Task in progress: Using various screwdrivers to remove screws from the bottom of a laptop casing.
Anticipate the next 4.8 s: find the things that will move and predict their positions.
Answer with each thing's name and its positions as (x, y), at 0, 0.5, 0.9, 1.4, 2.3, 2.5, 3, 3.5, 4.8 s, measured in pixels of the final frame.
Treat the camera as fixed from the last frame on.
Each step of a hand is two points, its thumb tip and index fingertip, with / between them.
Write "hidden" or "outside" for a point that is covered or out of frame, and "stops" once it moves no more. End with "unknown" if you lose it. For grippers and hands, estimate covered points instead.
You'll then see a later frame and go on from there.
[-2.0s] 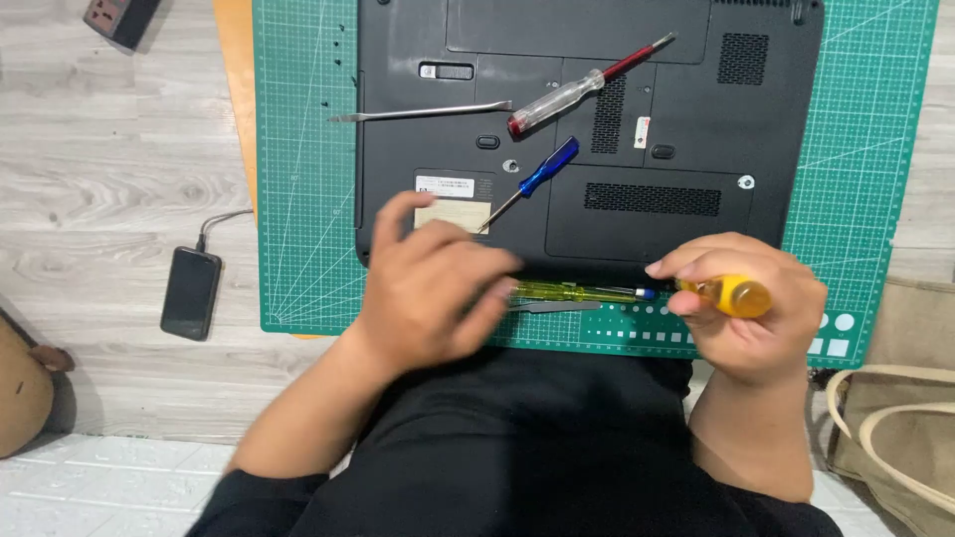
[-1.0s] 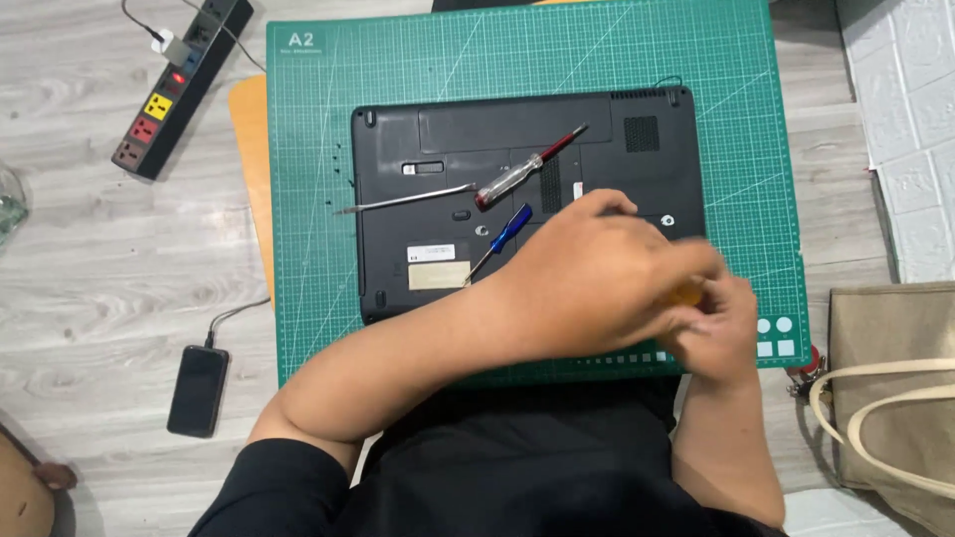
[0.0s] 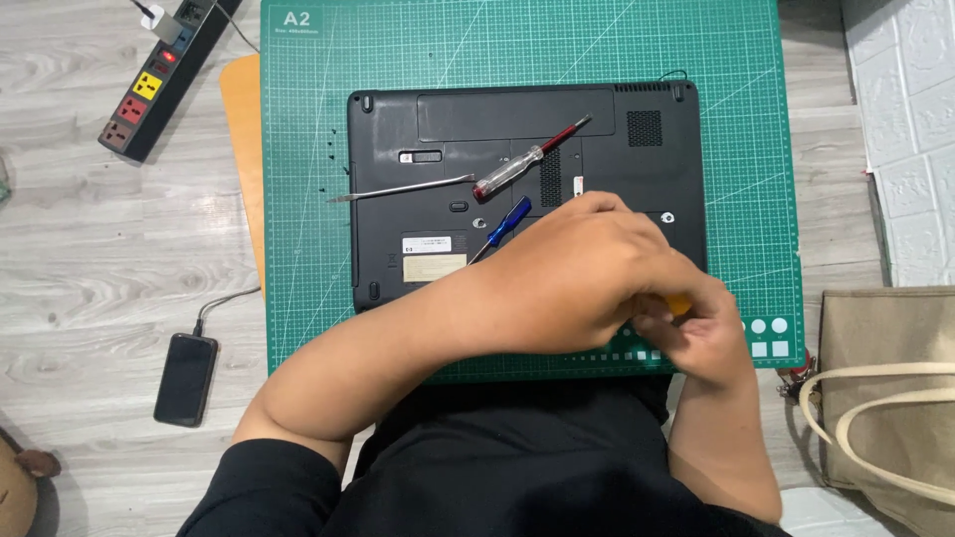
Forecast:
yellow-handled screwdriver: (676, 304) (681, 284) (670, 315) (663, 300) (653, 276) (670, 303) (649, 292) (658, 285) (642, 306)
left hand: (637, 293)/(699, 318) (682, 290)/(702, 279) (689, 341)/(718, 310) (645, 287)/(701, 282) (690, 295)/(678, 266) (652, 301)/(708, 303) (695, 323)/(675, 311) (676, 318)/(696, 293) (615, 295)/(662, 348)
right hand: (637, 313)/(637, 286) (643, 286)/(657, 268) (640, 330)/(652, 307) (634, 291)/(650, 280) (640, 288)/(664, 297) (645, 302)/(634, 298) (644, 313)/(665, 320) (624, 289)/(634, 277) (635, 296)/(647, 305)

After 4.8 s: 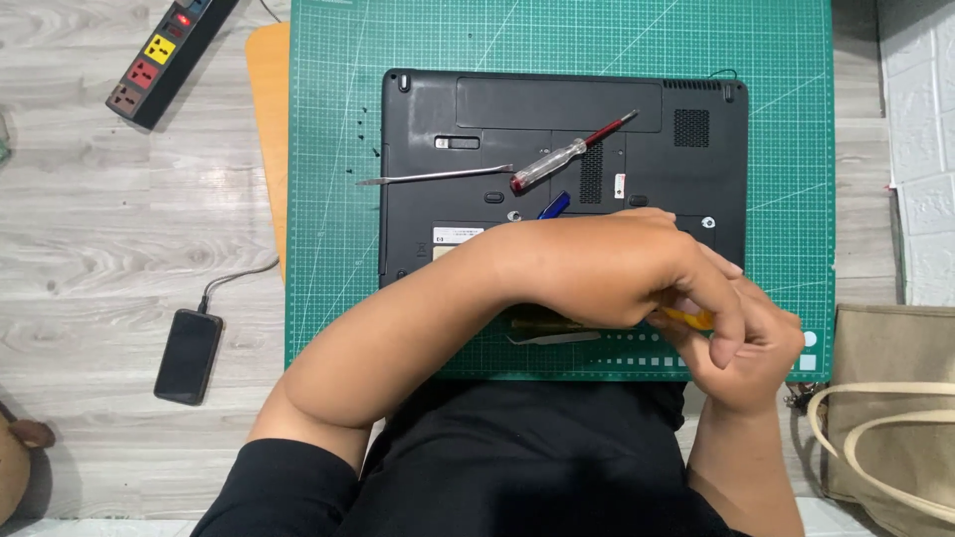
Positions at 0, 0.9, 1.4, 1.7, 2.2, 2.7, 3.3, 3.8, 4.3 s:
yellow-handled screwdriver: (686, 316) (582, 287) (548, 301) hidden hidden hidden (512, 257) (511, 252) (525, 268)
left hand: (667, 304)/(721, 364) (598, 117)/(639, 78) (548, 190)/(568, 174) (570, 313)/(521, 289) (498, 262)/(506, 265) (469, 251)/(484, 264) (455, 262)/(495, 274) (496, 255)/(511, 242) (507, 273)/(535, 275)
right hand: (671, 303)/(684, 314) (545, 299)/(561, 273) (511, 313)/(516, 291) (544, 311)/(554, 311) (564, 310)/(580, 320) (532, 273)/(513, 261) (485, 278)/(522, 285) (490, 282)/(502, 274) (517, 295)/(501, 287)

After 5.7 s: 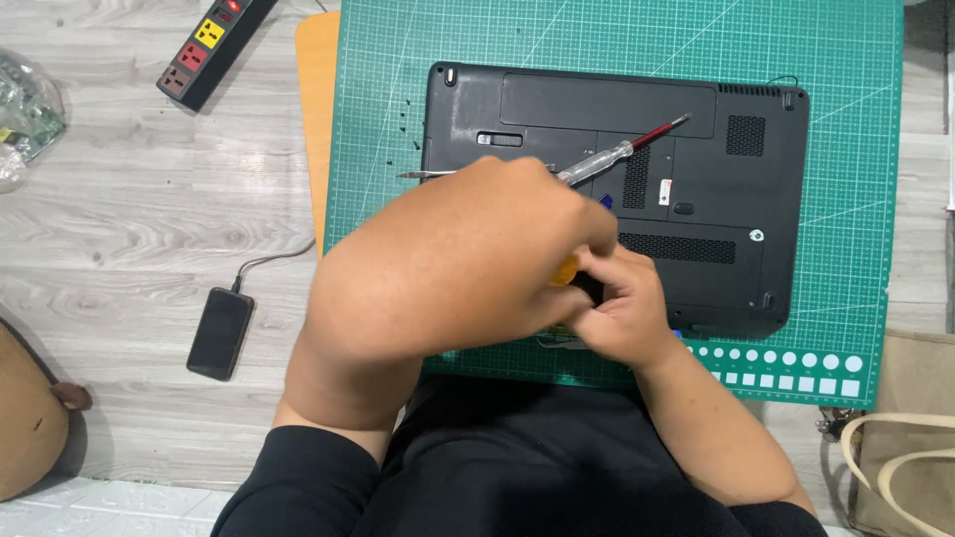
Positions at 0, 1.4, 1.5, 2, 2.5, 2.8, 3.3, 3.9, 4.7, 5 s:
yellow-handled screwdriver: (566, 270) (570, 279) (577, 276) (558, 269) (570, 267) (551, 268) (581, 281) (570, 270) (549, 280) (612, 249)
left hand: (555, 282)/(550, 279) (561, 281)/(543, 284) (570, 289)/(515, 272) (504, 253)/(524, 287) (551, 272)/(510, 266) (516, 270)/(534, 288) (539, 290)/(594, 311) (507, 269)/(523, 289) (520, 270)/(549, 284) (457, 92)/(482, 86)
right hand: (563, 287)/(547, 269) (563, 288)/(551, 287) (538, 294)/(566, 299) (547, 281)/(536, 289) (542, 293)/(556, 290) (520, 298)/(567, 291) (545, 301)/(561, 279) (527, 297)/(562, 299) (532, 290)/(540, 286) (583, 267)/(571, 258)

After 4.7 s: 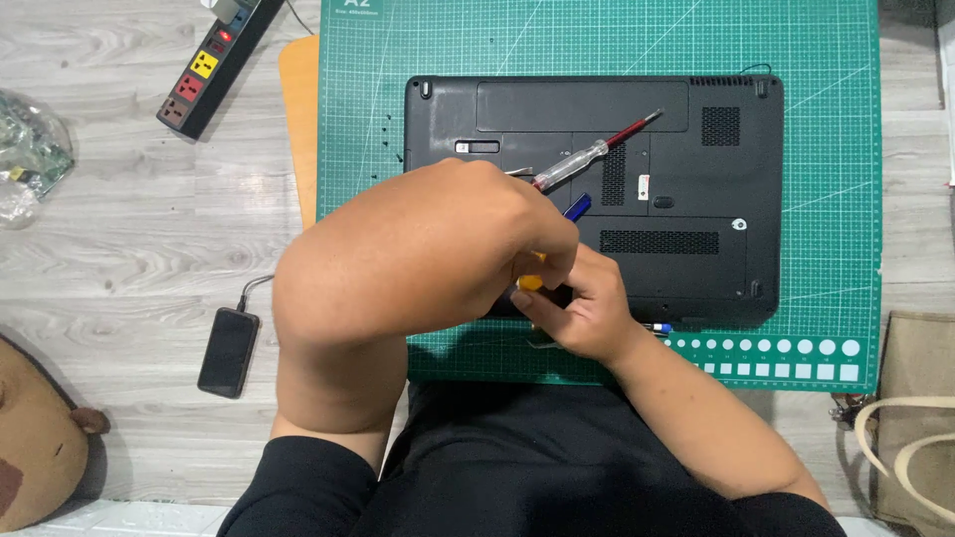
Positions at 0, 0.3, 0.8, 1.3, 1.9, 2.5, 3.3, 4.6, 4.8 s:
yellow-handled screwdriver: (530, 280) (592, 246) (572, 247) (518, 174) (426, 67) (479, 60) (413, 130) (491, 144) (521, 160)
black laptop: (591, 197) (591, 197) (591, 197) (591, 197) (605, 184) (629, 209) (618, 222) (614, 214) (614, 214)
left hand: (496, 272)/(523, 284) (420, 105)/(443, 97) (375, 151)/(368, 114) (385, 170)/(391, 149) (383, 144)/(389, 155) (393, 136)/(393, 142) (330, 78)/(332, 83) (365, 94)/(360, 96) (421, 136)/(417, 140)
right hand: (517, 291)/(525, 287) (565, 265)/(554, 258) (559, 270)/(552, 272) (515, 199)/(511, 184) (406, 130)/(460, 98) (463, 130)/(497, 103) (433, 134)/(414, 130) (503, 159)/(510, 156) (527, 173)/(523, 163)

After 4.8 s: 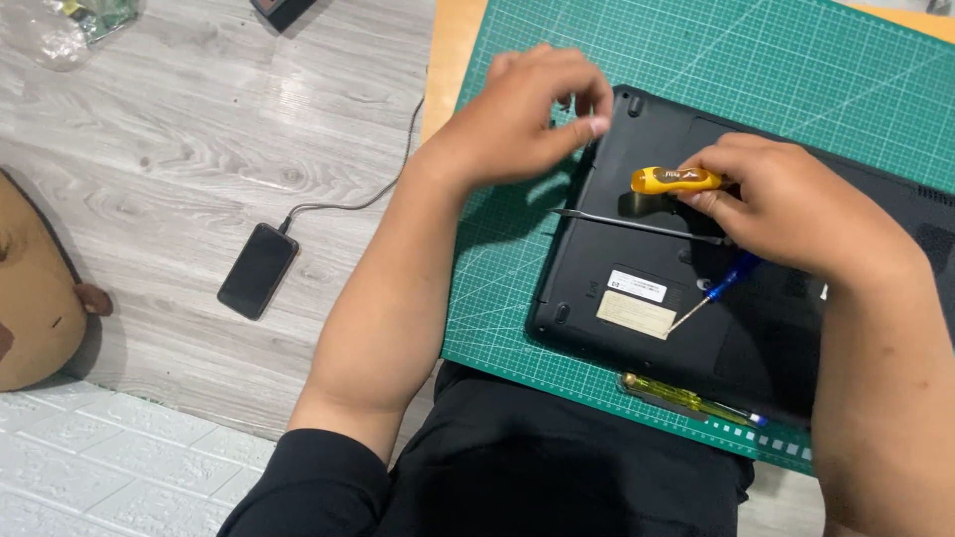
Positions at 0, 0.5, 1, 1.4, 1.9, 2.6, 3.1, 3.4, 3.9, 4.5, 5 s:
yellow-handled screwdriver: (682, 180) (835, 162) (874, 250) (907, 324) (949, 420) (944, 412) outside outside outside outside outside
left hand: (604, 126)/(597, 128) (642, 196)/(640, 186) (547, 82)/(548, 79) (556, 90)/(557, 90) (556, 108)/(559, 106) (557, 93)/(556, 93) (562, 82)/(562, 88) (559, 78)/(560, 88) (550, 30)/(552, 15) (693, 210)/(731, 205) (602, 154)/(644, 156)
right hand: (687, 198)/(679, 184) (776, 190)/(765, 178) (920, 432)/(922, 453) (911, 428)/(887, 426) (878, 423)/(848, 419) (850, 410)/(819, 412) (898, 375)/(852, 390) (904, 371)/(863, 390) (904, 373)/(865, 390) (923, 380)/(875, 396) (846, 369)/(894, 332)

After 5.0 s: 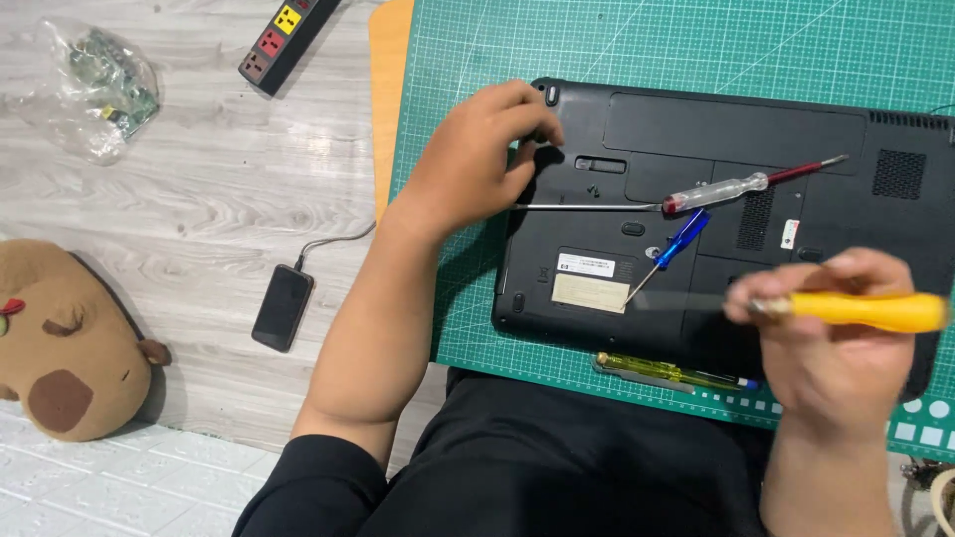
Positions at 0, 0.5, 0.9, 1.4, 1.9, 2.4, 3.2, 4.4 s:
yellow-handled screwdriver: (828, 309) (863, 254) (814, 252) (826, 253) stops
small blue screwdriver: (673, 249) (673, 249) (673, 249) (674, 257) (640, 241) (636, 229) (653, 231) (660, 230)
bare metal screwdriver shaft: (582, 207) (582, 207) (582, 207) (582, 207) (582, 207) (576, 205) (575, 215) (601, 212)
tiny black screw: hidden hidden (556, 199) (556, 199) (556, 199) (556, 199) (564, 219) (574, 216)
left hand: (520, 150)/(556, 144) (550, 188)/(562, 180) (537, 196)/(562, 187) (539, 194)/(563, 186) (531, 188)/(557, 185) (534, 191)/(560, 187) (552, 229)/(569, 206) (568, 224)/(569, 220)
right hand: (792, 316)/(835, 271) (840, 273)/(883, 204) (791, 260)/(813, 206) (695, 247)/(695, 237) (673, 246)/(668, 238) (663, 236)/(670, 223) (691, 234)/(692, 220) (697, 228)/(698, 218)

